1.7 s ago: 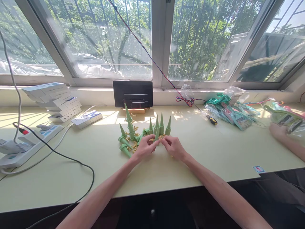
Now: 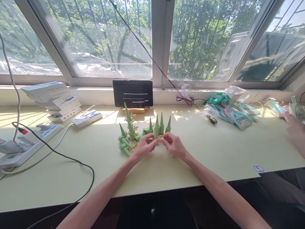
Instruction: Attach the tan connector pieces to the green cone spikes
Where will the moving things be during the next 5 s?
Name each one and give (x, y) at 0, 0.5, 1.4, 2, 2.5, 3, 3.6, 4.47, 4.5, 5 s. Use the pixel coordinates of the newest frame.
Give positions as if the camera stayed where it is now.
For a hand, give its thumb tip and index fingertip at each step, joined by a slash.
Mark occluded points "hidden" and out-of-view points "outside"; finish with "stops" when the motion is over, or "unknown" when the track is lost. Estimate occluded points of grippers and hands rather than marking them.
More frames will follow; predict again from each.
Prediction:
green cone spike: (156, 134) (157, 134) (157, 134) (157, 134) (158, 138) (158, 139) stops
right hand: (161, 139)/(163, 141) (162, 138)/(164, 142) (162, 138)/(164, 143) (163, 138)/(165, 144) (164, 136)/(167, 144) (164, 135)/(168, 145) stops

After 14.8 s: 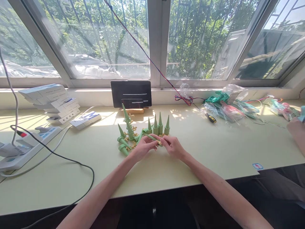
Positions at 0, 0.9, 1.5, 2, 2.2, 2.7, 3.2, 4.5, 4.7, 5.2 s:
green cone spike: (153, 139) (155, 141) (155, 143) (155, 143) (155, 144) (156, 144) (155, 144) (158, 135) (156, 131) (120, 115)
left hand: (159, 141)/(160, 140) (161, 142)/(161, 142) (163, 144)/(161, 145) (161, 143)/(160, 145) (161, 143)/(160, 146) (160, 144)/(160, 146) (160, 144)/(160, 146) (160, 142)/(160, 138) (155, 137)/(155, 133) (125, 120)/(120, 117)
right hand: (161, 139)/(165, 147) (162, 138)/(166, 146) (161, 138)/(166, 147) (161, 139)/(167, 147) (161, 139)/(167, 147) (161, 139)/(166, 147) (161, 139)/(167, 147) (165, 133)/(167, 145) stops

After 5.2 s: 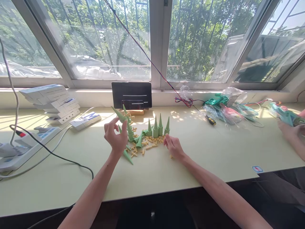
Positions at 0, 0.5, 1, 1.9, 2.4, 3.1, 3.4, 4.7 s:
green cone spike: (120, 116) (128, 119) (128, 116) (129, 120) (134, 118) (145, 119) (147, 124) (145, 130)
stack of green cone spikes: (129, 127) (129, 127) (129, 129) (129, 132) (131, 130) (135, 130) (136, 134) (134, 137)
left hand: (126, 121)/(120, 118) (131, 125)/(128, 122) (132, 125)/(128, 124) (134, 126)/(132, 124) (137, 127)/(135, 122) (140, 128)/(142, 120) (142, 130)/(145, 125) (158, 148)/(159, 151)

